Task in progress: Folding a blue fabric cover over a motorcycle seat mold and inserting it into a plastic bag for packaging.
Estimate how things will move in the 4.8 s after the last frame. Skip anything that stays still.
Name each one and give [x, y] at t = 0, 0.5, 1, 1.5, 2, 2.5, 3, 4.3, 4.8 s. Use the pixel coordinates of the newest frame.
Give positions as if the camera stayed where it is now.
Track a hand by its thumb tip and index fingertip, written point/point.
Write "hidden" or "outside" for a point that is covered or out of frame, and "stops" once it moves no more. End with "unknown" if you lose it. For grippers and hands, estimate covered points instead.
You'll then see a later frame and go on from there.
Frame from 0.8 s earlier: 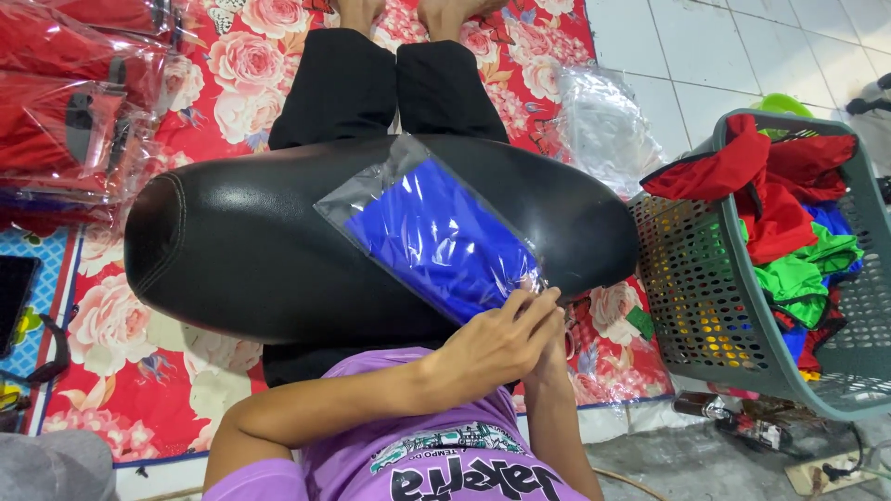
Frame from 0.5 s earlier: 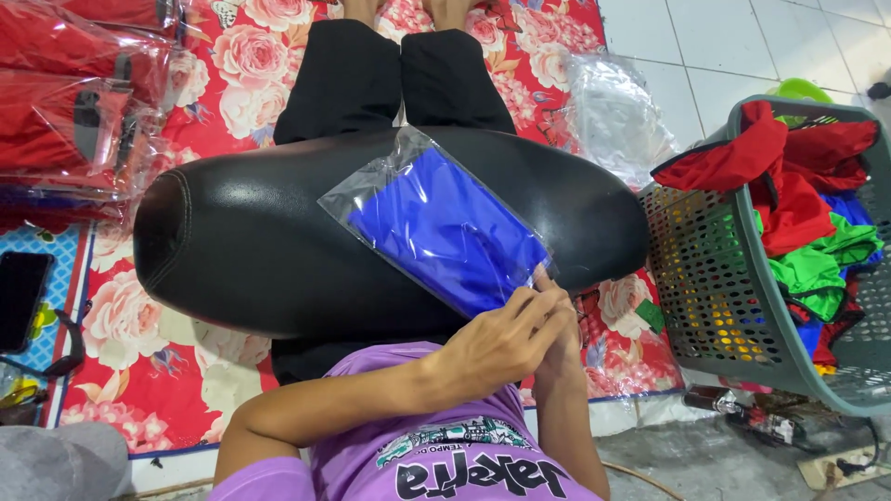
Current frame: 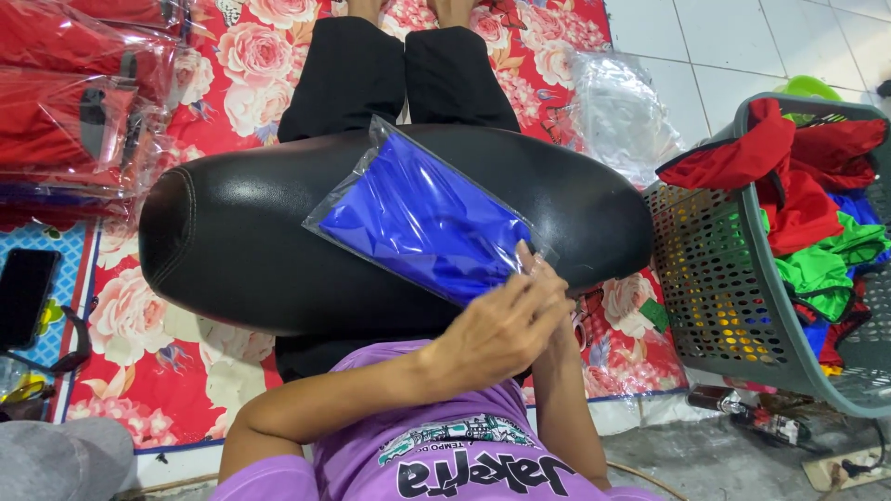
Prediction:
blue fabric cover in clear plastic bag: [429, 217] [426, 227] [435, 224] [453, 224] [451, 217] [477, 194] [455, 225] stops
left hand: [560, 313]/[569, 296] [539, 234]/[523, 234] [570, 230]/[556, 232] [586, 248]/[574, 228] [503, 301]/[513, 295] [509, 339]/[507, 341] [500, 330]/[493, 343] [528, 276]/[533, 226] [532, 274]/[511, 235]
right hand: [516, 260]/[527, 266] [513, 242]/[508, 245] [535, 245]/[531, 251] [539, 249]/[538, 243] [523, 256]/[523, 255] [529, 261]/[534, 276] [524, 253]/[532, 282] [583, 264]/[593, 262] [426, 241]/[400, 194]

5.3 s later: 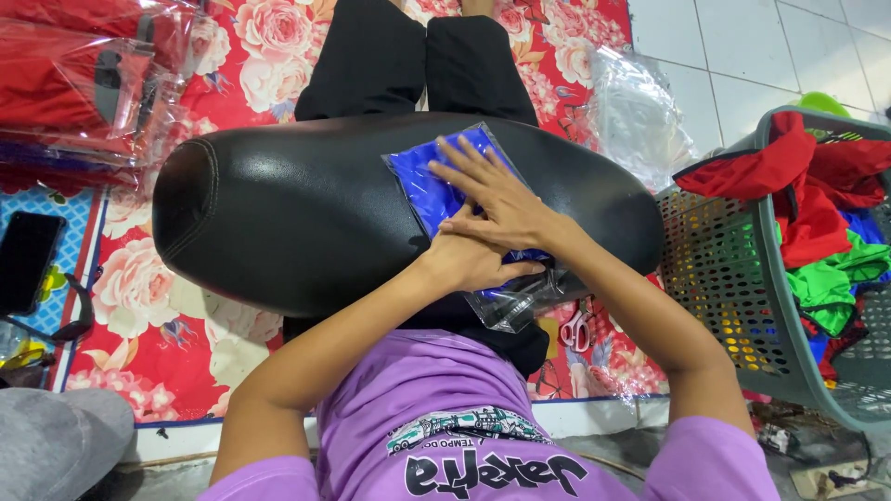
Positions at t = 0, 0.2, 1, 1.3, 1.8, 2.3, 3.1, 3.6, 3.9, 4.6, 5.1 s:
blue fabric cover in clear plastic bag: [473, 220] [474, 218] [482, 217] [485, 218] [489, 215] [383, 194] [347, 173] outside outside outside outside
left hand: [551, 269]/[515, 235] [550, 269]/[518, 236] [479, 252]/[476, 252] [476, 304]/[477, 303] [518, 290]/[504, 299] [269, 214]/[304, 222] [288, 196]/[253, 175] outside outside outside outside
right hand: [441, 229]/[425, 169] [443, 232]/[431, 163] [579, 248]/[598, 185] [613, 245]/[625, 234] [607, 243]/[619, 245] [603, 246]/[618, 251] [606, 150]/[626, 143] [517, 119]/[526, 102] [510, 113]/[514, 102] [498, 106]/[501, 101] [607, 110]/[609, 110]

